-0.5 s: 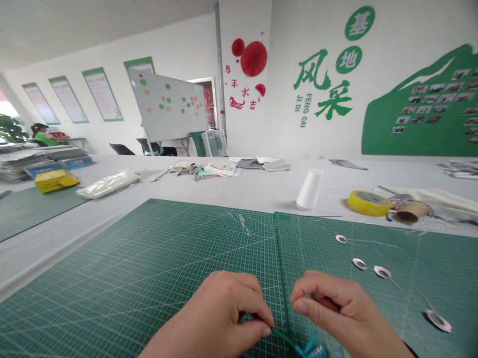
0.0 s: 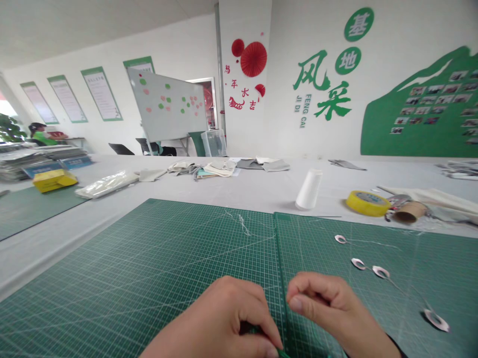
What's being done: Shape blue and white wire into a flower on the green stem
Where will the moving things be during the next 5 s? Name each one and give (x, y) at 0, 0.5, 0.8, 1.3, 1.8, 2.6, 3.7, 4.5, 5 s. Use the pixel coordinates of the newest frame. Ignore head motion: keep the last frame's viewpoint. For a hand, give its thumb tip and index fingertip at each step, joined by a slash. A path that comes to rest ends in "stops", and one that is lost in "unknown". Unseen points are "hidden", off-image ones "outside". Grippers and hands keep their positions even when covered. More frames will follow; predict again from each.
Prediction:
blue and white wire flower on a green stem: (284, 354) (296, 277) (283, 258) (280, 262) (287, 283) (320, 342) (285, 282) (320, 341) (283, 261)
left hand: (270, 356)/outside (262, 284)/(264, 288) (254, 273)/(257, 275) (250, 270)/(257, 274) (254, 279)/(267, 289) (270, 309)/(280, 318) (250, 277)/(263, 284) (267, 305)/(282, 313) (248, 269)/(257, 271)
right hand: (286, 299)/(290, 312) (276, 288)/(284, 304) (273, 297)/(278, 316) unknown

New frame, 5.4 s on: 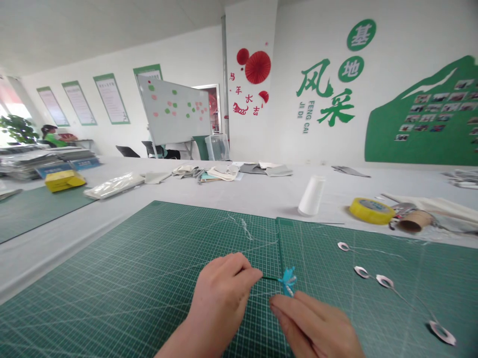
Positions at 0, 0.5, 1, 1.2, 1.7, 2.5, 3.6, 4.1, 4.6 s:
blue and white wire flower on a green stem: (285, 280) (295, 328) (320, 343) (302, 288) (283, 263) (297, 319) (309, 309) (286, 269) (286, 282)
left hand: (249, 273)/(264, 279) (260, 294)/(272, 309) (269, 308)/(281, 317) (261, 286)/(266, 289) (253, 274)/(261, 277) (257, 289)/(272, 300) (262, 292)/(271, 298) (251, 273)/(258, 279) (250, 275)/(262, 281)

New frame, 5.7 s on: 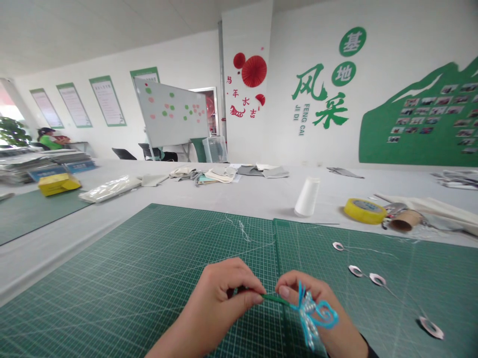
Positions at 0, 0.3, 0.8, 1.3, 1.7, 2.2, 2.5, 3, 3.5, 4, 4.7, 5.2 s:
blue and white wire flower on a green stem: (306, 311) (284, 268) (280, 267) (286, 288) (297, 329) (314, 346) (295, 283) (282, 268) (289, 286) (301, 339) (318, 338) (284, 272)
left hand: (260, 293)/(268, 299) (252, 276)/(254, 279) (247, 274)/(255, 278) (253, 284)/(263, 291) (262, 301)/(269, 315) (268, 314)/(279, 324) (257, 285)/(261, 289) (248, 275)/(254, 279) (255, 284)/(263, 292) (264, 310)/(269, 323) (265, 313)/(275, 317) (250, 279)/(255, 285)
right hand: (276, 287)/(279, 299) (268, 297)/(264, 310) (268, 312)/(259, 320) unknown

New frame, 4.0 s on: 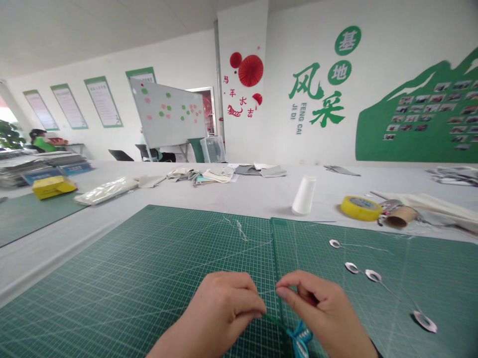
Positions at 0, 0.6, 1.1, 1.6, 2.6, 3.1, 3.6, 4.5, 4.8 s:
blue and white wire flower on a green stem: (297, 337) (312, 336) (280, 271) (281, 285) (306, 318) (279, 268) (280, 285) (299, 337) (311, 326)
left hand: (260, 309)/(265, 322) (261, 312)/(270, 316) (246, 279)/(251, 284) (247, 281)/(258, 289) (259, 304)/(266, 307) (245, 276)/(251, 280) (249, 283)/(259, 291) (259, 309)/(271, 324) (263, 311)/(269, 313)
right hand: (279, 289)/(278, 298) (270, 297)/(276, 309) (261, 315)/(255, 326) (280, 307)/(268, 303) (271, 297)/(277, 305) (260, 314)/(255, 325) unknown

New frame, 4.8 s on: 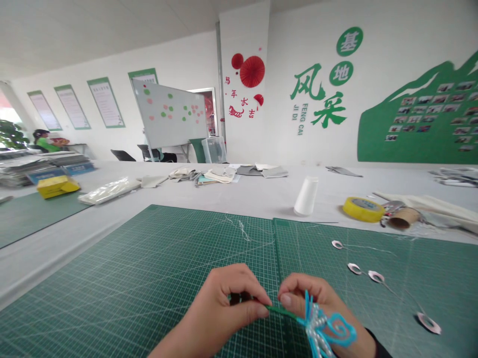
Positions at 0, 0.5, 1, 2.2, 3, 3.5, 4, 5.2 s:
blue and white wire flower on a green stem: (315, 324) (281, 265) (283, 279) (299, 294) (288, 278) (291, 277) (291, 270) (291, 271)
left hand: (267, 310)/(273, 312) (249, 274)/(254, 279) (250, 279)/(262, 285) (262, 294)/(269, 284) (261, 290)/(268, 285) (265, 290)/(273, 287) (266, 291)/(272, 277) (261, 286)/(266, 306)
right hand: (277, 294)/(281, 305) (271, 314)/(261, 320) (287, 309)/(275, 303) (284, 281)/(283, 294) (274, 288)/(268, 265) (269, 284)/(265, 287) (269, 283)/(268, 291) (279, 296)/(269, 286)

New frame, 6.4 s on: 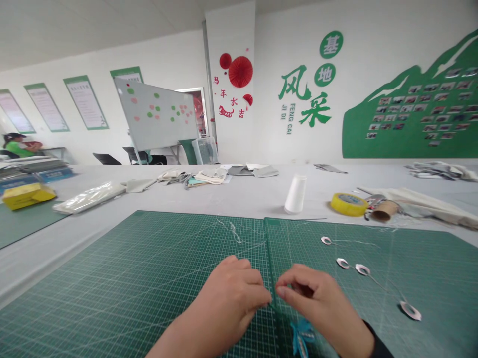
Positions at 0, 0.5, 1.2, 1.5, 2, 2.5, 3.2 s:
blue and white wire flower on a green stem: (297, 332) (300, 285) (280, 265) (281, 274) (301, 335) (296, 285) (277, 270)
left hand: (260, 297)/(259, 316) (263, 284)/(271, 295) (252, 275)/(262, 278) (252, 276)/(262, 280) (263, 311)/(273, 322) (261, 289)/(268, 285) (249, 275)/(258, 279)
right hand: (277, 289)/(279, 299) (271, 284)/(275, 295) (268, 304)/(256, 302) (278, 304)/(268, 291) (278, 284)/(279, 292) (269, 293)/(280, 303) (271, 309)/(260, 312)

